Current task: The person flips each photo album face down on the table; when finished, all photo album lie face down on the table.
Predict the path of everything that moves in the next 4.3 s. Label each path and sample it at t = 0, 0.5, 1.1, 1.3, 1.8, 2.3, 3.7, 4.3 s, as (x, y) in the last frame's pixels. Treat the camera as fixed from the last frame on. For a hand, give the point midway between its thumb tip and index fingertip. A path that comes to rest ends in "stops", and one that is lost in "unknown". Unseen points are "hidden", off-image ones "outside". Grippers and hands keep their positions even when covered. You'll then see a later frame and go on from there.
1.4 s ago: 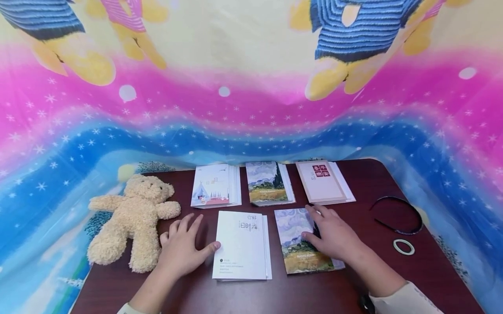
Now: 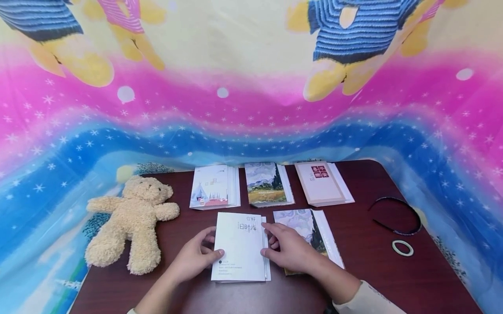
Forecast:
white photo album with black lettering: (240, 247) (240, 246) (237, 246) (237, 245) (237, 244) (236, 242) (234, 240) (230, 237)
right hand: (264, 238) (257, 244) (256, 246) (255, 246) (256, 244) (254, 244) (242, 212) (233, 207)

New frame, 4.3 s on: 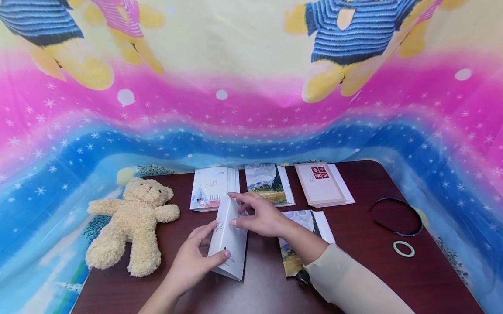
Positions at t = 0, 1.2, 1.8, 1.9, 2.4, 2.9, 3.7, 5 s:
white photo album with black lettering: (229, 238) (236, 233) (249, 234) (250, 234) (252, 235) (248, 236) (241, 238) (228, 245)
left hand: (225, 236) (242, 236) (249, 240) (251, 240) (255, 244) (254, 250) (250, 251) (247, 256)
right hand: (232, 208) (244, 209) (256, 209) (257, 210) (262, 212) (262, 217) (257, 221) (251, 232)

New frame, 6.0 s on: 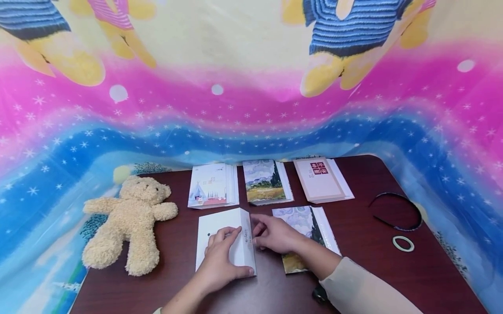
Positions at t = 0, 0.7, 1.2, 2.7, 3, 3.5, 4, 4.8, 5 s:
left hand: (250, 249) (259, 238) (268, 236) (282, 238) stops
right hand: (254, 229) (271, 225) (283, 224) (322, 222) (325, 224) (325, 228) (323, 230) (316, 233) (315, 233)

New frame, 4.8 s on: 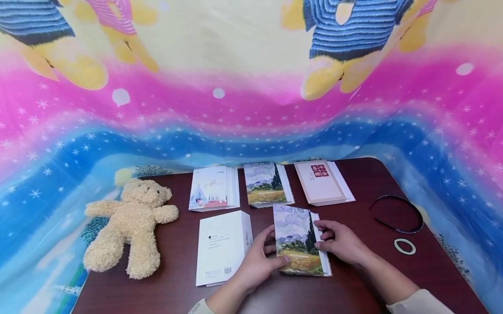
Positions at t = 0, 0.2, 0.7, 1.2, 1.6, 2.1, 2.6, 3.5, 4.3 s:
landscape painting photo album with green spine: (300, 241) (299, 240) (297, 239) (292, 237) (289, 235) (286, 234) stops
right hand: (317, 235) (316, 235) (313, 235) (308, 234) (303, 234) (298, 233) (292, 232) (291, 227) (287, 204)

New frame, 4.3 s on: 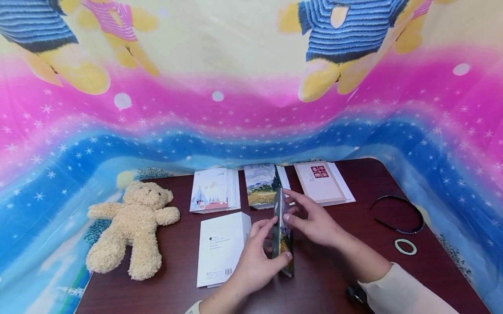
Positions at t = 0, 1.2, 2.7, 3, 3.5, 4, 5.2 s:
landscape painting photo album with green spine: (282, 233) (284, 233) (298, 230) (301, 231) (303, 233) (302, 235) (296, 240)
left hand: (288, 236) (297, 235) (303, 238) (304, 240) (305, 246) (300, 251) (290, 253)
right hand: (286, 205) (287, 204) (304, 202) (308, 204) (313, 207) (318, 210) (316, 221)

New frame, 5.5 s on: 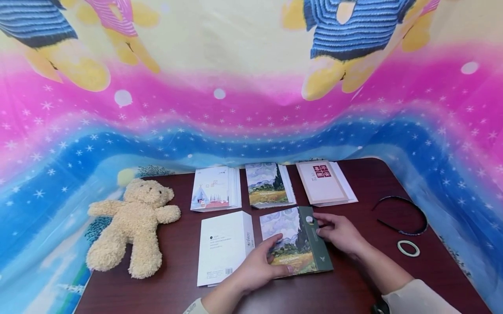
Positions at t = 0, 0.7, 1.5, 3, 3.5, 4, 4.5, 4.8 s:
left hand: (291, 253) (289, 251) (288, 249) (241, 220) (230, 215) (218, 210) (207, 205) (202, 203)
right hand: (318, 224) (316, 227) (315, 225) (276, 208) (260, 202) (245, 199) (236, 196) (233, 196)

